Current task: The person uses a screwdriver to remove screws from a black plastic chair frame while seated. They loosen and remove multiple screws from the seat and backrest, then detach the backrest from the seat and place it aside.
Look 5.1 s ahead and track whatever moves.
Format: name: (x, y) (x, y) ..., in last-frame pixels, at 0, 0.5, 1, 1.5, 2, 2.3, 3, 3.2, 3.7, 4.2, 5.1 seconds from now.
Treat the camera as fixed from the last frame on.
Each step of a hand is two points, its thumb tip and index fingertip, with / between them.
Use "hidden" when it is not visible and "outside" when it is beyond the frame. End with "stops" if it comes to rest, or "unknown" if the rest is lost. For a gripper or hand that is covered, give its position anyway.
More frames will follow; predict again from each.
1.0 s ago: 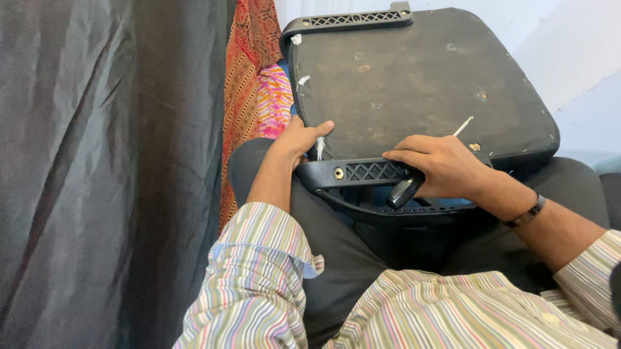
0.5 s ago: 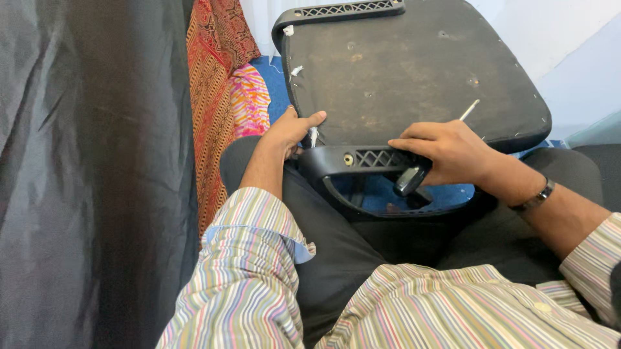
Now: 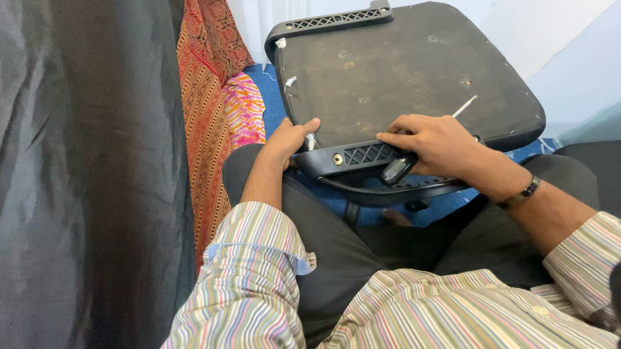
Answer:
black-handled screwdriver: (422, 148) (496, 120) (517, 145) (513, 143) (505, 147) (504, 145) (501, 144) (502, 145) (585, 83) outside (594, 127)
black chair seat: (400, 82) (394, 77) (400, 78) (402, 81) (402, 79) (402, 78) (401, 77) (400, 78) (388, 85) (393, 81) (393, 81)
left hand: (317, 120)/(303, 122) (313, 121)/(302, 131) (323, 120)/(301, 116) (323, 118)/(293, 113) (321, 117)/(291, 110) (322, 117)/(292, 110) (320, 116)/(281, 110) (321, 116)/(284, 109) (333, 102)/(273, 78) outside (620, 111)/(598, 119)
right hand: (402, 165)/(378, 137) (461, 148)/(459, 112) (493, 170)/(482, 129) (490, 172)/(478, 131) (480, 177)/(471, 123) (484, 175)/(469, 125) (480, 174)/(466, 124) (482, 174)/(467, 123) (552, 96)/(569, 82) outside outside

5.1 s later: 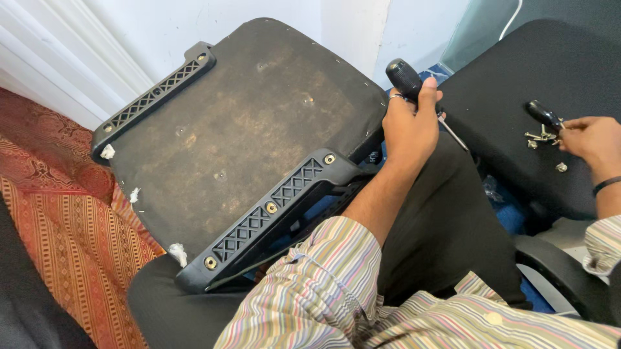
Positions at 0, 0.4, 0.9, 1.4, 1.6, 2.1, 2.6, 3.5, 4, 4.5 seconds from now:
black-handled screwdriver: (423, 99) (417, 102) (322, 92) (204, 152) (242, 179) (280, 211) (278, 211) (273, 210) (270, 211) (266, 215)
silver screw: (549, 137) hidden hidden hidden (410, 66) (304, 117) (322, 123) (326, 135) (317, 137) (311, 157)
silver screw: hidden hidden hidden hidden hidden (219, 223) (100, 275) stops
left hand: (431, 79)/(424, 87) (424, 83)/(416, 91) (319, 70)/(326, 78) (226, 138)/(217, 162) (265, 178)/(244, 190) (291, 212)/(284, 198) (285, 211)/(279, 200) (281, 213)/(274, 204) (277, 212)/(269, 204) (276, 217)/(267, 207)
right hand: (559, 128)/(560, 126) (539, 122)/(541, 118) (537, 124)/(543, 120) unknown

